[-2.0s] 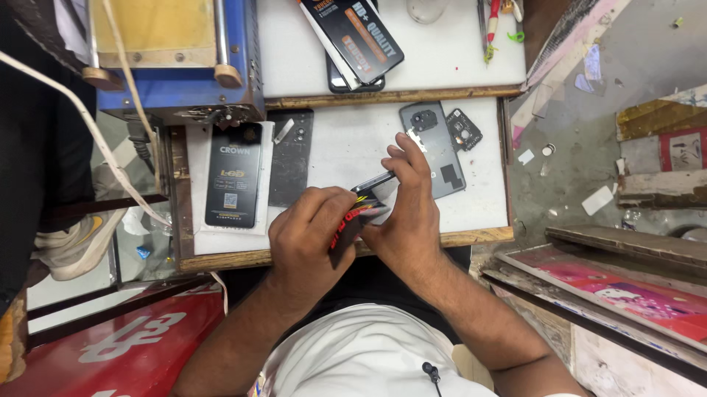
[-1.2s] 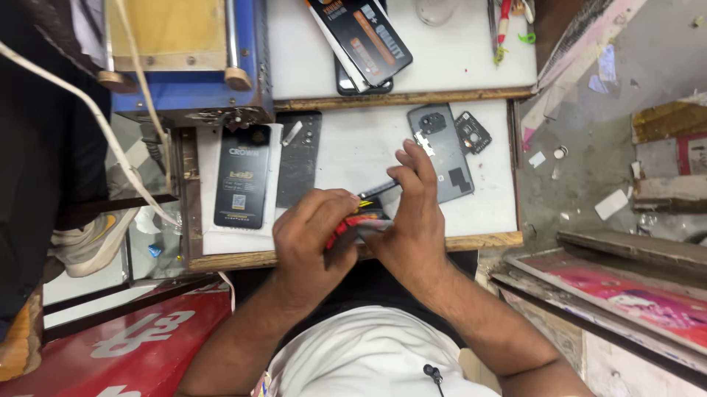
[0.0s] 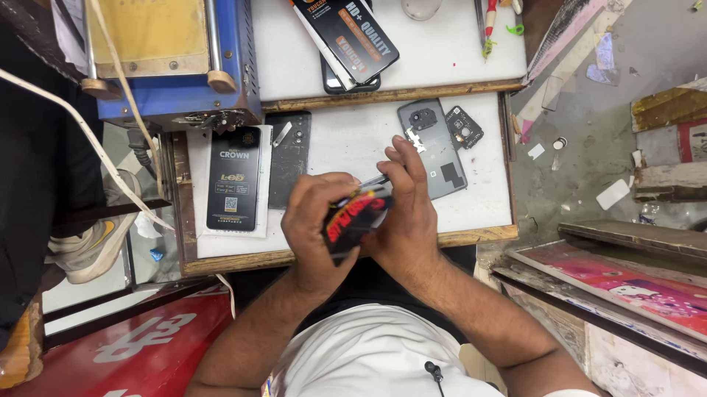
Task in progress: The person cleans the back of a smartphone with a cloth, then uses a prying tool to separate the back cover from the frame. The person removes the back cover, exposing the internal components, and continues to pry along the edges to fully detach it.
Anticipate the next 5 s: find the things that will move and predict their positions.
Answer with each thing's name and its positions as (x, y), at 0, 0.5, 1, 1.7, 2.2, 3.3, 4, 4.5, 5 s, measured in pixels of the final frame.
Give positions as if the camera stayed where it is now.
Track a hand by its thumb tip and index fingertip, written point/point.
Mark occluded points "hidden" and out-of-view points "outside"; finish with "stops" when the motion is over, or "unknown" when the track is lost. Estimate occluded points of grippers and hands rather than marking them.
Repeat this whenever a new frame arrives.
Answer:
thin plastic sheet printed ESD PLUS: (356, 221) (365, 220) (376, 221) (378, 221) (383, 215) (355, 157) (375, 157) (377, 149) (385, 149)
left hand: (366, 215)/(352, 188) (384, 211)/(358, 187) (379, 210)/(360, 190) (384, 204)/(367, 186) (377, 204)/(364, 184) (366, 157)/(361, 146) (377, 154)/(374, 146) (379, 150)/(374, 144) (382, 149)/(377, 150)
right hand: (358, 209)/(383, 163) (348, 213)/(386, 167) (352, 208)/(382, 171) (354, 207)/(385, 166) (350, 209)/(393, 159) (342, 204)/(401, 142) (347, 201)/(400, 145) stops

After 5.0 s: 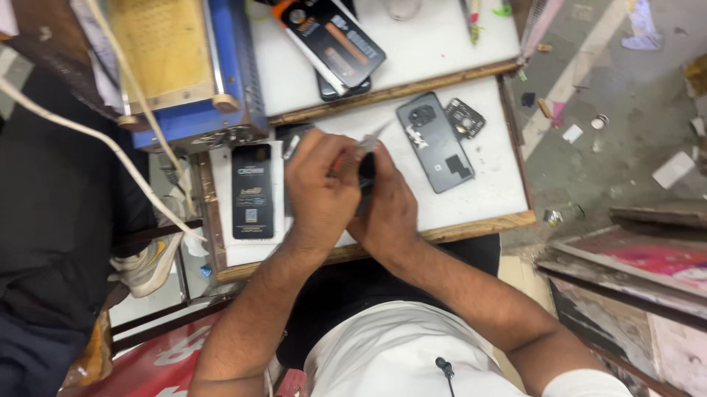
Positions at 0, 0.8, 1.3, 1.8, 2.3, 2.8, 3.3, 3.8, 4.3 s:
black smartphone without back cover: (367, 171) (349, 177) (356, 181) (360, 191) (352, 172) (374, 189) (373, 191) (367, 199) (370, 203)
thin plastic sheet printed ESD PLUS: (362, 146) (344, 134) (385, 133) (391, 115) (290, 166) (370, 206) (379, 210) (370, 234) (395, 237)
left hand: (360, 146)/(354, 147) (330, 147)/(325, 143) (349, 148)/(355, 138) (373, 135)/(371, 114) (320, 172)/(304, 157) (372, 208)/(355, 208) (355, 216)/(358, 208) (357, 233)/(342, 218) (353, 238)/(347, 228)
right hand: (341, 196)/(380, 142) (341, 199)/(364, 152) (339, 202)/(365, 152) (338, 203)/(369, 152) (340, 201)/(376, 141) (402, 201)/(386, 174) (393, 207)/(379, 190) (399, 209)/(386, 191) (376, 224)/(382, 205)

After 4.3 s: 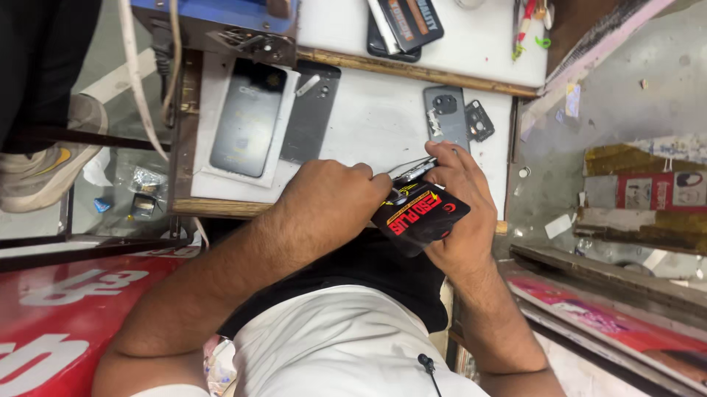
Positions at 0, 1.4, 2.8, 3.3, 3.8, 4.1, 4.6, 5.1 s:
black smartphone without back cover: (407, 173) (401, 169) (409, 166) (407, 162) (411, 160) (411, 156) (405, 160) (408, 162)
thin plastic sheet printed ESD PLUS: (418, 215) (404, 213) (406, 215) (396, 215) (398, 204) (402, 195) (396, 190) (392, 188)
left hand: (369, 205)/(366, 193) (377, 201)/(369, 189) (369, 201)/(372, 193) (369, 202)/(370, 188) (363, 203)/(362, 189) (370, 203)/(365, 185) (359, 193)/(358, 187) (363, 198)/(361, 188)
right hand: (409, 196)/(428, 178) (408, 188)/(427, 169) (414, 195)/(441, 176) (415, 191)/(440, 171) (412, 184)/(442, 162) (409, 178)/(443, 160) (408, 177)/(434, 162) (416, 184)/(434, 166)

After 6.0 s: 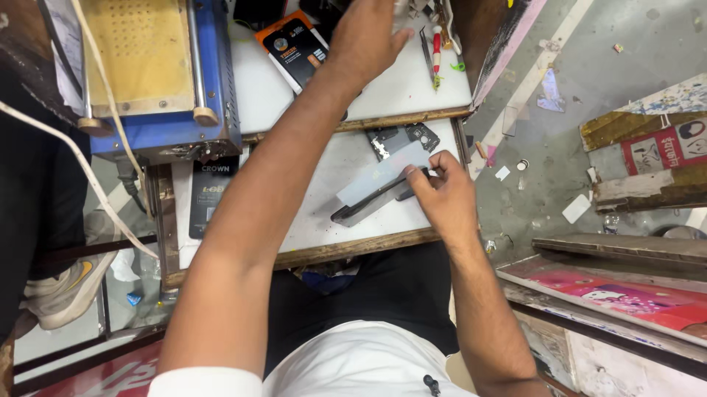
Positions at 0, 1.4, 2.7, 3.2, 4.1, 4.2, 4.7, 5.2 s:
black smartphone without back cover: (378, 195) (385, 182) (400, 191) (373, 208) (358, 219) (351, 208) (349, 202) (349, 203)
thin plastic sheet printed ESD PLUS: (382, 174) (366, 154) (391, 179) (363, 210) (350, 221) (339, 220) (334, 220) (332, 221)
clear spray bottle: (400, 13) hidden (394, 48) (387, 75) stops
left hand: (414, 29)/outside (340, 203)/(345, 170) (409, 64)/(393, 13) (347, 232)/(336, 230) (337, 243)/(327, 240) (334, 237)/(327, 232) (332, 234)/(329, 223) (320, 239)/(313, 235)
right hand: (410, 170)/(426, 173) (390, 140)/(416, 132) (420, 167)/(441, 159) (366, 215)/(394, 170) (352, 223)/(373, 199) (343, 219)/(357, 189) (343, 217)/(351, 176) (344, 219)/(351, 179)

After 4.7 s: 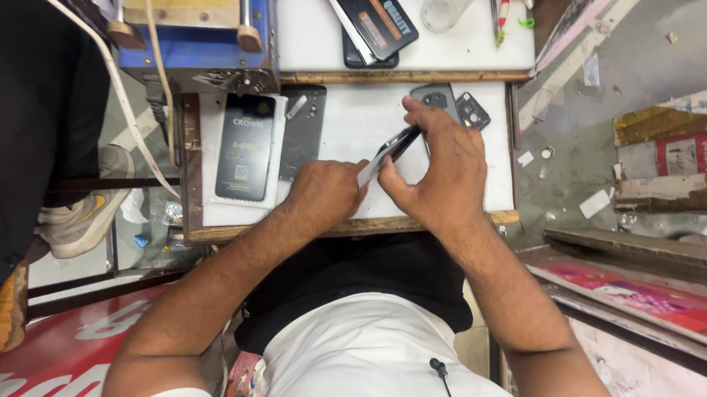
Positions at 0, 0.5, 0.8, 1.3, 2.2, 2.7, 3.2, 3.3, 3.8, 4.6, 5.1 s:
black smartphone without back cover: (395, 148) (395, 148) (392, 148) (391, 148) (437, 187) (439, 194) (439, 170) (435, 194) (433, 191) (402, 192) (418, 194)
thin plastic sheet printed ESD PLUS: (371, 169) (369, 170) (372, 167) (363, 174) (350, 140) (365, 151) (434, 186) (430, 108) (459, 117) (398, 148) (405, 177)
left hand: (367, 184)/(365, 172) (353, 188)/(346, 182) (367, 185)/(355, 188) (350, 188)/(350, 183) (362, 186)/(349, 166) (345, 168)/(335, 139) (401, 168)/(414, 141) (401, 163)/(397, 144) (424, 166)/(420, 147) (396, 183)/(392, 168) (399, 209)/(394, 192)
right hand: (391, 162)/(410, 112) (392, 164)/(410, 117) (391, 164)/(408, 110) (390, 166)/(404, 103) (484, 174)/(495, 167) (453, 217)/(488, 186) (440, 218)/(485, 174) (434, 210)/(478, 172) (382, 204)/(452, 174) (382, 188)/(410, 128) (420, 184)/(438, 127)

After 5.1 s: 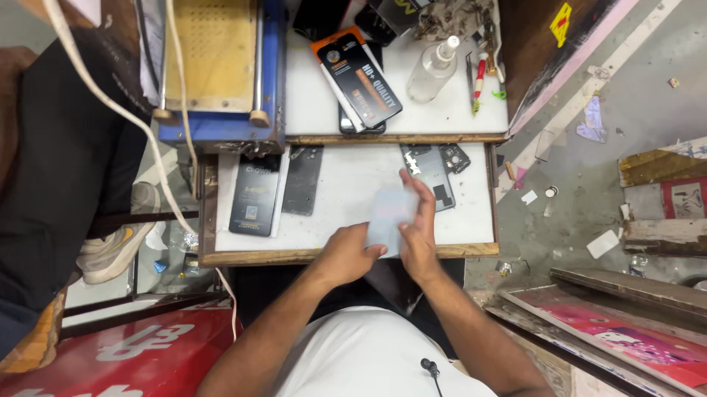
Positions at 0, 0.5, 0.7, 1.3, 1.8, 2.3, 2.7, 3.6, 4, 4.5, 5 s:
black smartphone without back cover: (397, 236) (411, 238) (426, 230) (423, 230) (443, 243) (456, 252) (457, 248) (453, 252) (440, 262) (429, 274) (367, 319)
thin plastic sheet printed ESD PLUS: (390, 221) (395, 292) (381, 293) (398, 289) (362, 303) (461, 328) (419, 294) (407, 267) (424, 275) (469, 292) (373, 287)
left hand: (386, 249)/(383, 234) (384, 271)/(397, 247) (381, 267)/(391, 248) (392, 274)/(392, 247) (387, 267)/(398, 244) (423, 255)/(446, 248) (409, 253)/(415, 227) (386, 233)/(389, 218) (381, 239)/(389, 227) (401, 266)/(417, 255) (344, 287)/(350, 277)
right hand: (400, 228)/(414, 178) (449, 271)/(407, 213) (470, 272)/(431, 195) (463, 268)/(442, 196) (481, 284)/(464, 213) (496, 287)/(470, 220) (502, 288)/(473, 221) (495, 290)/(465, 224) (485, 293)/(451, 229) (455, 285)/(426, 240) (395, 347)/(349, 303)

